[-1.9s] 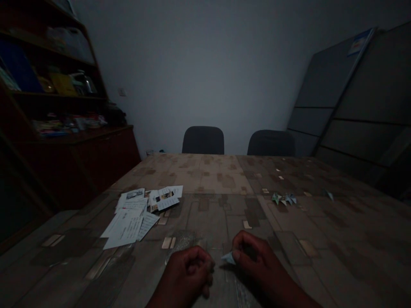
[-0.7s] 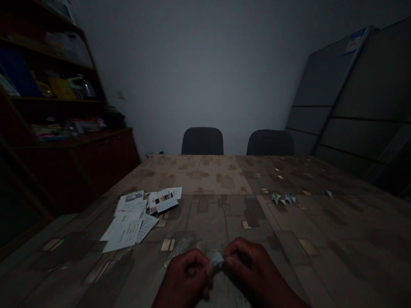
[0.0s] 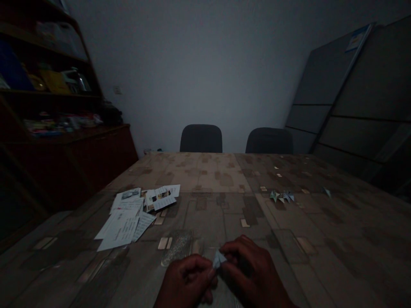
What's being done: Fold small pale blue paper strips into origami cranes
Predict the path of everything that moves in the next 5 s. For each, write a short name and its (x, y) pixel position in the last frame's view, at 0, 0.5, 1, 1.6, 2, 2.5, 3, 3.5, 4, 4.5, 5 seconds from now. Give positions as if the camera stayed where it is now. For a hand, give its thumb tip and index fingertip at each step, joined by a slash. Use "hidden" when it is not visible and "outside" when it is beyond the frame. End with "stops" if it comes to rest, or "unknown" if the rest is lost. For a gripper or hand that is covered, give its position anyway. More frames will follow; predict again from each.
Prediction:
small pale blue folded paper: (219, 259) (217, 263) (219, 267) (219, 269) (220, 270) (218, 269) (212, 257) (212, 259) (215, 265) stops
left hand: (218, 268)/(214, 279) (220, 271)/(213, 265) (213, 262)/(214, 266) (216, 267)/(213, 268) (217, 272)/(215, 267) (217, 266)/(213, 274) (210, 256)/(205, 268) (210, 259)/(206, 268) (215, 265)/(211, 276) (215, 262)/(208, 274) (216, 267)/(210, 284)
right hand: (224, 264)/(220, 261) (222, 257)/(225, 266) (222, 256)/(226, 265) (222, 256)/(227, 265) (224, 259)/(225, 266) (221, 258)/(225, 266) (221, 260)/(218, 253) (220, 264)/(216, 259) (218, 263)/(219, 267) (218, 268)/(218, 263) (221, 273)/(219, 258)

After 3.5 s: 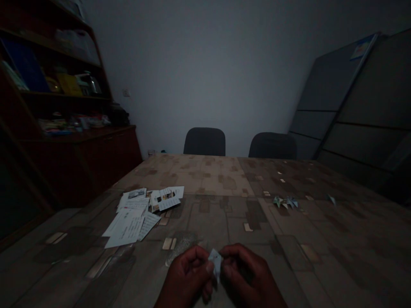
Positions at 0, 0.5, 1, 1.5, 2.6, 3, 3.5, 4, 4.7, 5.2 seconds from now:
small pale blue folded paper: (216, 261) (219, 267) (218, 267) (220, 269) (218, 264) (219, 265) (218, 266) (216, 261) (214, 261) (216, 258)
left hand: (214, 261)/(210, 271) (219, 267)/(214, 278) (219, 264)/(211, 277) (220, 269)/(214, 286) (215, 264)/(213, 279) (217, 271)/(217, 286) (217, 264)/(214, 274) (215, 266)/(211, 277) (216, 270)/(215, 274) (213, 256)/(217, 267)
right hand: (224, 267)/(219, 261) (222, 265)/(222, 270) (222, 271)/(221, 265) (225, 276)/(223, 261) (228, 270)/(226, 267) (228, 269)/(224, 265) (228, 268)/(227, 274) (225, 270)/(226, 279) (223, 270)/(216, 271) (226, 265)/(216, 266)

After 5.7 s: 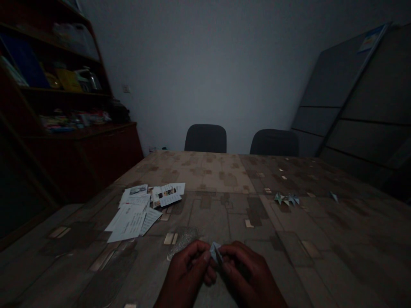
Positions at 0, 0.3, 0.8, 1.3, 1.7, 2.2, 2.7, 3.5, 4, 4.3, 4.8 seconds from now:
left hand: (215, 250)/(216, 259) (213, 251)/(216, 260) (216, 250)/(216, 260) (216, 251)/(217, 262) (215, 251)/(216, 261) (216, 249)/(217, 261) (215, 252)/(216, 263) (219, 256)/(218, 263) (215, 250)/(211, 266) (213, 253)/(213, 264) (220, 267)/(215, 262)
right hand: (225, 264)/(216, 261) (225, 263)/(216, 262) (224, 262)/(215, 262) (223, 268)/(215, 261) (224, 265)/(216, 262) (223, 265)/(216, 263) (226, 261)/(219, 262) (226, 262)/(222, 268) (226, 270)/(220, 278) (227, 268)/(220, 274) (231, 270)/(222, 270)

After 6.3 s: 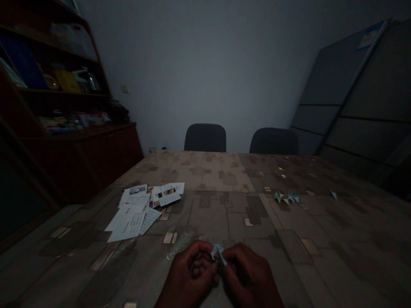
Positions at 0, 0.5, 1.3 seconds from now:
left hand: (221, 265)/(216, 260) (218, 264)/(215, 258) (216, 246)/(217, 252)
right hand: (229, 267)/(221, 267) (228, 264)/(222, 266) (222, 259)/(219, 264)

